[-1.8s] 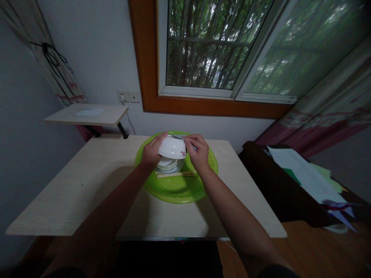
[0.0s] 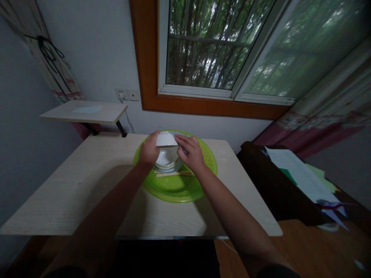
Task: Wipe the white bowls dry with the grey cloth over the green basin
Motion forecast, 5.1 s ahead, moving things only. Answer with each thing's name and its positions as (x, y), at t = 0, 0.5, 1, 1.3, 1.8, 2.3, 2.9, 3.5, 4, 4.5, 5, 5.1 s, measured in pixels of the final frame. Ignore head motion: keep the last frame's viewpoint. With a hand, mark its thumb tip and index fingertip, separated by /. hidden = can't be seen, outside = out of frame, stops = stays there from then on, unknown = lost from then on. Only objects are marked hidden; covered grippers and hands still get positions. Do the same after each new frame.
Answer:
white bowl with red pattern: (166, 141) (164, 140) (164, 139) (167, 138) (170, 141) (173, 141) (173, 142) (176, 137) (177, 139) stops
grey cloth: (180, 141) (173, 139) (176, 137) (182, 142) (180, 149) (182, 151) (181, 150) (180, 149) (179, 150) (181, 149) stops
left hand: (154, 146)/(160, 131) (154, 145)/(160, 132) (154, 145)/(159, 131) (155, 142)/(159, 131) (159, 143)/(165, 134) (160, 147)/(167, 134) (158, 149)/(166, 133) (167, 143)/(165, 130) (166, 144)/(167, 134) (163, 149)/(167, 133) (171, 146)/(168, 130) (170, 144)/(167, 130)
right hand: (178, 147)/(171, 139) (174, 153)/(165, 142) (176, 150)/(168, 138) (179, 145)/(177, 131) (180, 145)/(178, 140) (185, 144)/(181, 136) (186, 146)/(180, 133) (184, 140)/(181, 140) (182, 140)/(181, 139) (187, 145)/(183, 133) (185, 140)/(184, 140) (182, 143)/(182, 143)

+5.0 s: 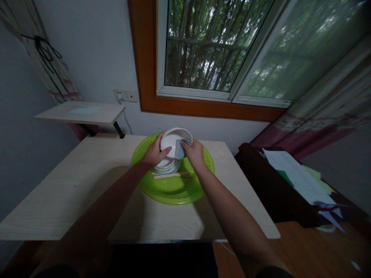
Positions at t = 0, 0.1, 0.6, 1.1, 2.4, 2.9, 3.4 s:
white bowl with red pattern: (176, 143) (174, 143) (173, 146) (174, 146) (171, 143) (169, 143) (168, 142)
grey cloth: (180, 149) (179, 149) (177, 152) (178, 152) (169, 144) (162, 146) (163, 143)
left hand: (169, 147)/(166, 131) (168, 145)/(165, 132) (162, 147)/(168, 135) (164, 144)/(167, 134) (162, 137)/(166, 138) unknown
right hand: (183, 142)/(182, 141) (179, 144)/(180, 144) (179, 146)/(180, 142) (179, 145)/(180, 144) (170, 149)/(171, 150) (167, 162)/(163, 150) (164, 162)/(160, 156)

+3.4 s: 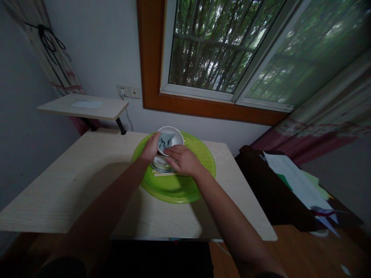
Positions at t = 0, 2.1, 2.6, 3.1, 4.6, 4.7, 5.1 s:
grey cloth: (166, 141) (172, 139) (171, 143) (170, 138) (172, 139) (171, 138) (174, 140)
right hand: (167, 160)/(163, 154) (160, 165)/(162, 146) (163, 161)/(168, 155) (161, 166)/(159, 148) (166, 154)/(168, 148) (167, 153)/(167, 148) (164, 157)/(164, 145)

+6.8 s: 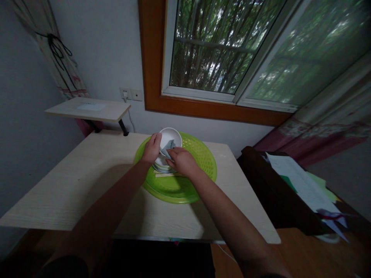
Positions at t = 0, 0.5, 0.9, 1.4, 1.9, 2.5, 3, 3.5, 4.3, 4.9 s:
white bowl with red pattern: (170, 142) (169, 141) (168, 140) (170, 141) (166, 141) (165, 145) (163, 142) stops
grey cloth: (168, 148) (169, 146) (174, 142) (167, 147) (169, 146) (169, 146) (160, 146) (164, 147) (164, 144) (167, 143)
right hand: (167, 160)/(166, 154) (169, 156)/(167, 151) (175, 153)/(170, 152) (168, 157)/(167, 154) (171, 156)/(167, 155) (173, 155)/(171, 156) (155, 155)/(156, 155) (162, 155)/(165, 156) (166, 154)/(164, 154) (166, 157)/(165, 156)

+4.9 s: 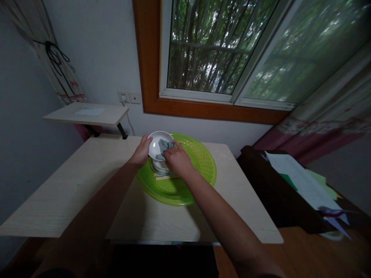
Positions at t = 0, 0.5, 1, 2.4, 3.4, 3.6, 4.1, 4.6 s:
grey cloth: (165, 146) (158, 149) (163, 148) (161, 148) (163, 147) (161, 149) (163, 145) (160, 148)

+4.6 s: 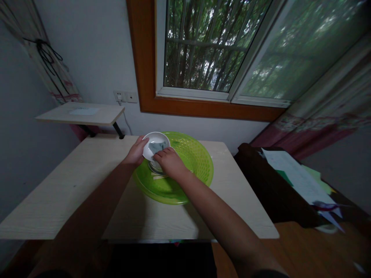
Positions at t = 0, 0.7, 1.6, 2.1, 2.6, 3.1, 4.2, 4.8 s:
white bowl with red pattern: (156, 146) (157, 145) (155, 146) (156, 145) (156, 146) (154, 145) (161, 150) (164, 146)
grey cloth: (157, 148) (158, 145) (159, 147) (152, 151) (158, 149) (177, 141) hidden hidden
left hand: (150, 138)/(150, 136) (150, 137)/(151, 135) (150, 141)/(147, 136) (150, 139)/(149, 135) (149, 137)/(148, 135) (148, 136)/(147, 136) (153, 139)/(155, 136) (156, 149)/(157, 138)
right hand: (157, 161)/(156, 159) (159, 157)/(159, 156) (159, 159)/(160, 159) (154, 164)/(145, 154) (162, 160)/(160, 156) (188, 138)/(188, 133) (171, 149)/(170, 143) (174, 146)/(173, 140)

